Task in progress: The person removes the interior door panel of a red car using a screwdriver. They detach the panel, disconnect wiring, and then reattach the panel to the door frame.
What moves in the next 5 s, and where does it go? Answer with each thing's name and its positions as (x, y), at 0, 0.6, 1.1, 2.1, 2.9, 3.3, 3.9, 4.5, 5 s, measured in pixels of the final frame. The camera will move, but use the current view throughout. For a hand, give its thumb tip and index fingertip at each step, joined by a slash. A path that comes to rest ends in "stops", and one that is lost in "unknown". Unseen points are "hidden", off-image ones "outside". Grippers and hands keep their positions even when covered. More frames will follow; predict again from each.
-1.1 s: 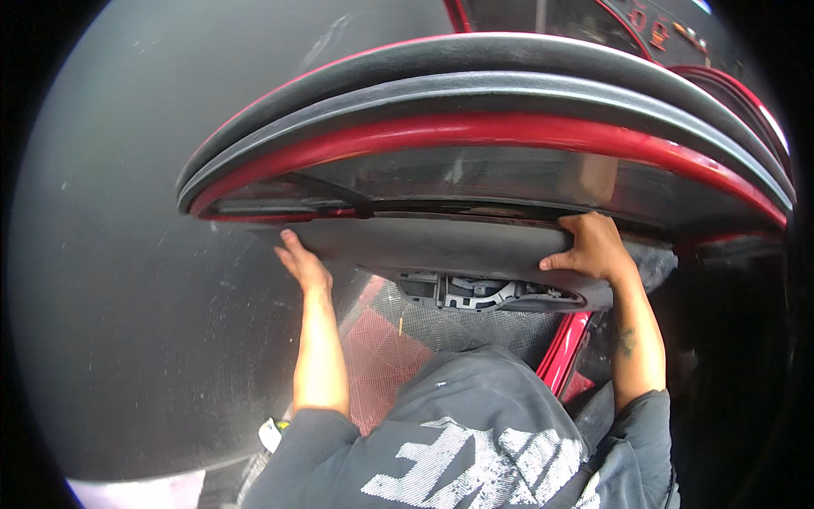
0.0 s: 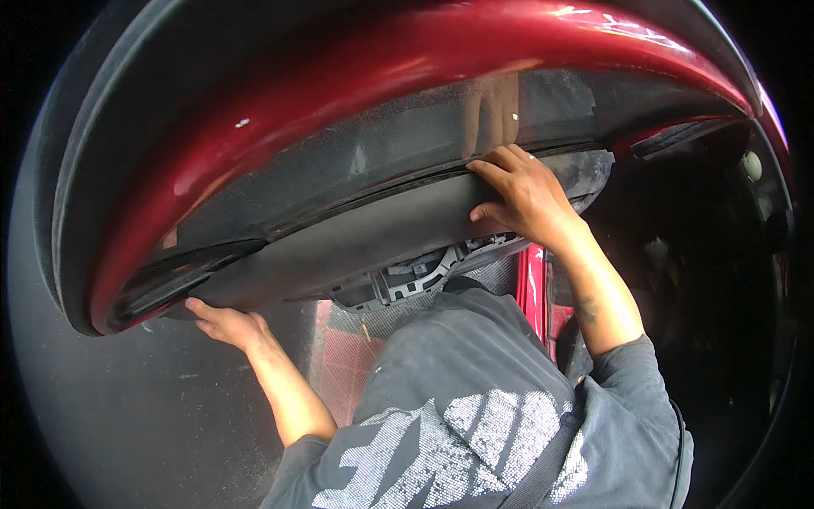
dark gray interior door panel: (394, 242) (426, 238) (438, 241) (441, 258) (415, 241) (404, 244) (390, 242) stops
left hand: (187, 299)/(202, 301) (190, 299)/(206, 296) (184, 305)/(197, 300) (195, 295)/(198, 299) (202, 294)/(195, 316) (215, 303)/(201, 312) (261, 353)/(249, 351) (277, 346)/(267, 338) (297, 342)/(293, 334)
right hand: (480, 216)/(475, 165) (605, 180)/(614, 175) (600, 179)/(595, 177) (594, 171)/(601, 173) (518, 263)/(522, 242) (488, 259)/(493, 250) (479, 248)/(479, 260) (489, 250)/(489, 247) (481, 255)/(494, 244)

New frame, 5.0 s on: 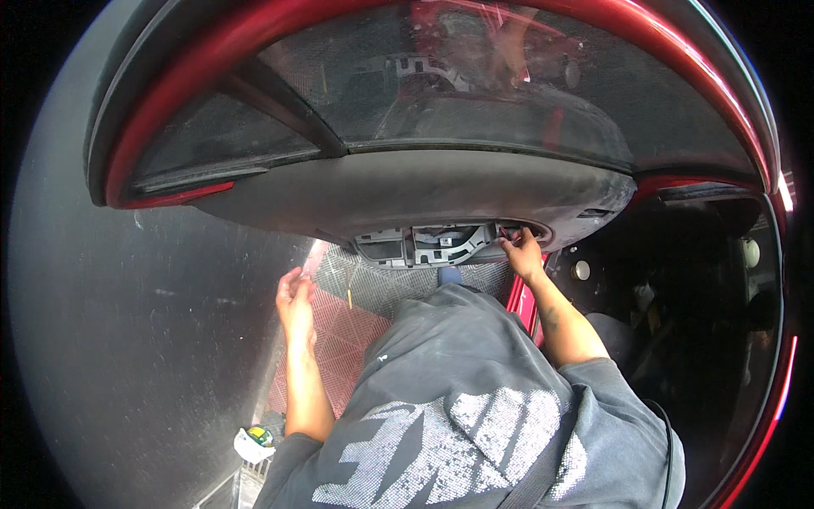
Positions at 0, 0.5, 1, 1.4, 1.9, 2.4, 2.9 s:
red car door with window: (426, 144) (426, 144) (426, 144) (426, 144) (426, 144) (448, 122) (491, 143)
left hand: (306, 276)/(301, 267) (339, 265)/(333, 257) (332, 285)/(331, 277) (246, 290)/(243, 284) (204, 272)/(158, 256) (104, 169)/(160, 132) (83, 193)/(144, 168)
right hand: (503, 240)/(515, 234) (513, 245)/(525, 240) (497, 269)/(516, 251) (507, 275)/(518, 260) (443, 336)/(447, 331) (430, 293)/(425, 295) (426, 251)/(443, 240)

